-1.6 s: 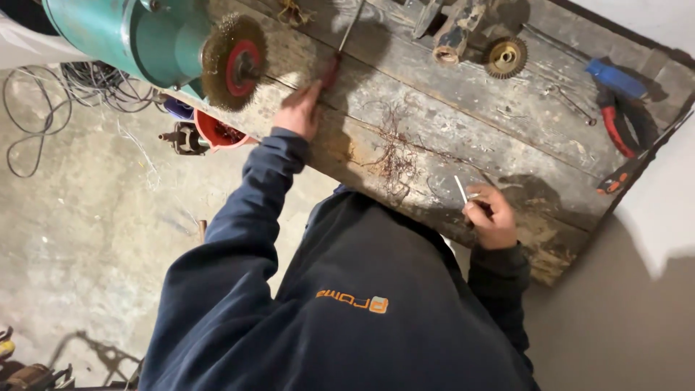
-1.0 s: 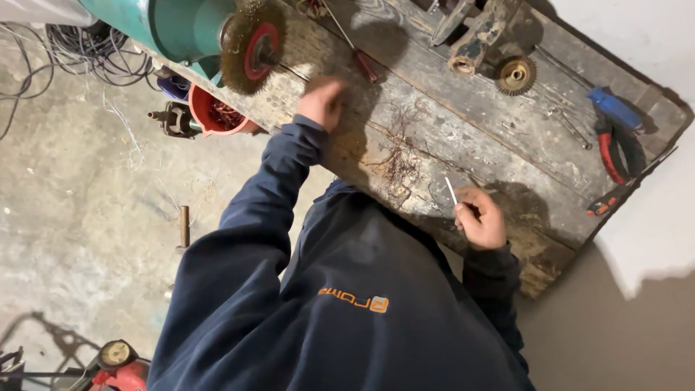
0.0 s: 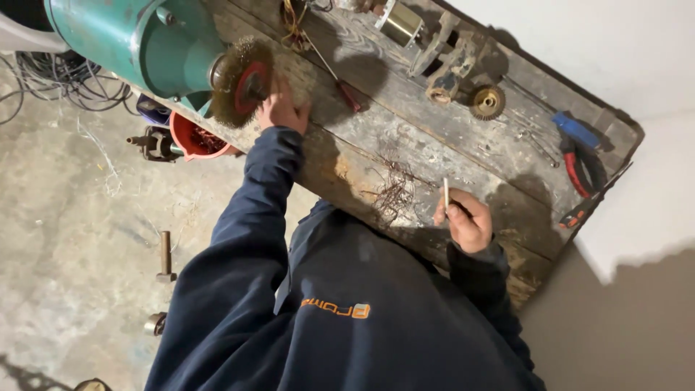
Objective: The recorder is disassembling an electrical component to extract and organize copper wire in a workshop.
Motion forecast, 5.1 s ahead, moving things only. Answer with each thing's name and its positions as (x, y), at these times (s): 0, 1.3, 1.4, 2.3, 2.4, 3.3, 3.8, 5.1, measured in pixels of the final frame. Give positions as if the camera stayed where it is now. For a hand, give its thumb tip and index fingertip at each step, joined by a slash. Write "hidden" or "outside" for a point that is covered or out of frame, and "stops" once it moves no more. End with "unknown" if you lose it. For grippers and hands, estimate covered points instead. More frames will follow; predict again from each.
bunch of thin copper wire scraps: (393, 190) (399, 184) (397, 182) (405, 209) (404, 207) (387, 179) (128, 158) hidden
white cigarette: (446, 194) (457, 209) (454, 208) (453, 227) (452, 229) (466, 222) (398, 205) (345, 229)
left hand: (309, 102)/(281, 74) (396, 160)/(404, 131) (388, 150)/(392, 134) (385, 238)/(409, 185) (400, 231)/(427, 181) (385, 184)/(388, 177) (134, 155)/(126, 147) (206, 168)/(204, 152)
right hand: (455, 211)/(447, 190) (460, 226)/(459, 213) (458, 227)/(456, 213) (458, 244)/(454, 230) (456, 245)/(453, 232) (470, 237)/(464, 225) (400, 219)/(400, 208) (338, 249)/(347, 237)

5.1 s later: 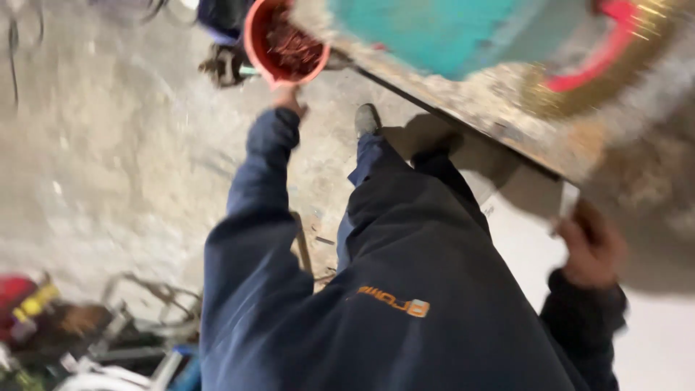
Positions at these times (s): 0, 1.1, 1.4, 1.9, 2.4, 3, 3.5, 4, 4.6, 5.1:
white cigarette: (568, 201) (612, 112) (601, 112) (591, 111) (586, 106) (603, 111) (618, 78) (556, 131) (243, 82) (164, 204)
left hand: (306, 104)/(301, 84) (611, 121)/(628, 97) (597, 104)/(608, 100) (600, 94)/(599, 91) (593, 87)/(588, 84) (601, 113)/(605, 100) (623, 85)/(619, 73) (580, 138)/(574, 133) (251, 72)/(248, 69) (162, 190)/(173, 173)
right hand: (563, 226)/(571, 210) (668, 190)/(678, 192) (683, 196)/(690, 198) (683, 199)/outside (673, 204)/(681, 201) (660, 189)/(665, 183) (664, 197)/(664, 191) (652, 209)/(642, 202) (403, 185)/(400, 180) (148, 148)/(154, 145)

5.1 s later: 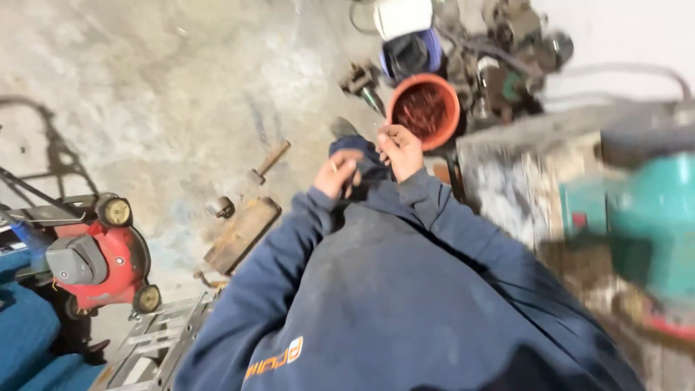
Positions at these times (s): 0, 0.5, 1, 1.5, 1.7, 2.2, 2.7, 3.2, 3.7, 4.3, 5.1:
left hand: (353, 162)/(360, 156) (216, 44)/(233, 55) outside outside outside outside outside outside outside outside outside
right hand: (382, 135)/(378, 133) outside outside outside outside outside outside outside (398, 11)/(400, 16) (398, 42)/(396, 48) (309, 101)/(308, 109)

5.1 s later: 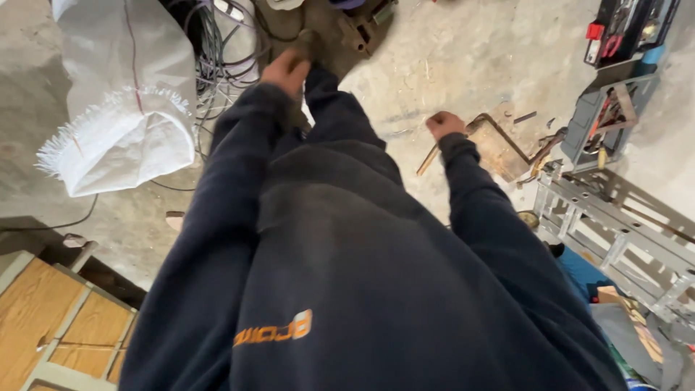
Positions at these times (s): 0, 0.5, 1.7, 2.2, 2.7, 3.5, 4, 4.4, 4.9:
white woven sack: (125, 98) (125, 98) (125, 98) (148, 99) (174, 100) (157, 115) (212, 103) (165, 117) (190, 103)
small yellowish component with wire: hidden hidden hidden hidden hidden hidden hidden (101, 175) (131, 184)
left hand: (306, 64)/(303, 53) (224, 167)/(222, 161) (141, 191)/(102, 191) unknown
right hand: (425, 121)/(430, 120) (412, 20)/(412, 21) (248, 143)/(255, 136) unknown

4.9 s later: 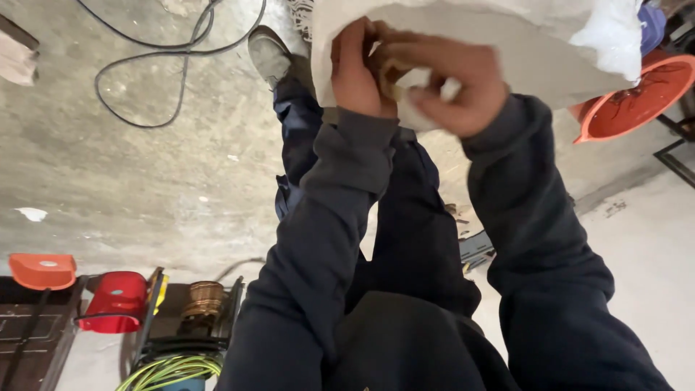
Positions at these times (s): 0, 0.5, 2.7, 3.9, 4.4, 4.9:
white woven sack: (500, 43) (453, 7) outside outside outside outside
small yellowish component with wire: (391, 76) (380, 193) hidden outside (389, 125) (408, 174)
left hand: (357, 33)/(376, 34) (385, 160)/(393, 172) outside outside (380, 63)/(405, 62) (415, 138)/(423, 140)
right hand: (417, 89)/(404, 56) outside (586, 16)/(556, 4) (551, 20)/outside (433, 84)/(415, 72) (345, 78)/(334, 72)

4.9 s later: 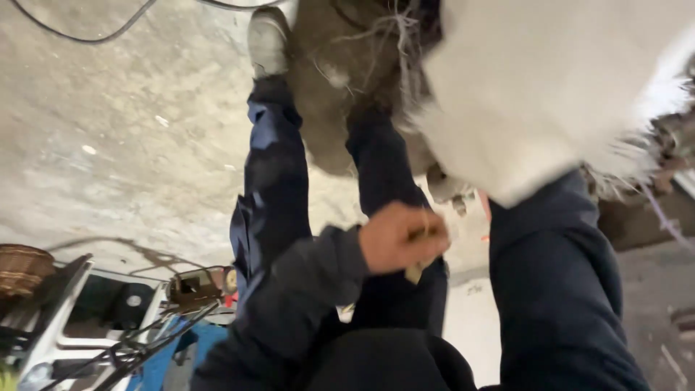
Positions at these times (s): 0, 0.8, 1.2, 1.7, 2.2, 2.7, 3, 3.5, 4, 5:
white woven sack: (548, 87) (547, 48) (534, 61) (535, 65) outside outside outside outside hidden hidden
small yellowish component with wire: (415, 269) (387, 242) (386, 232) (379, 220) (459, 216) (514, 214) hidden hidden hidden hidden
left hand: (440, 239)/(439, 239) (408, 211)/(408, 216) (402, 198)/(404, 204) (405, 190)/(401, 193) (471, 225)/(456, 235) (542, 212)/(535, 201) (582, 178)/(580, 164) (590, 162)/(576, 138) (462, 274)/(458, 262) (532, 326)/(528, 317)
right hand: (380, 137)/(371, 126) (396, 185)/(390, 174) (352, 100)/(348, 90) (486, 139)/(489, 123) (505, 309)/(510, 299) (420, 334)/(419, 325) (343, 339)/(338, 329) (387, 349)/(379, 334) (379, 364)/(372, 350) (452, 383)/(450, 376)

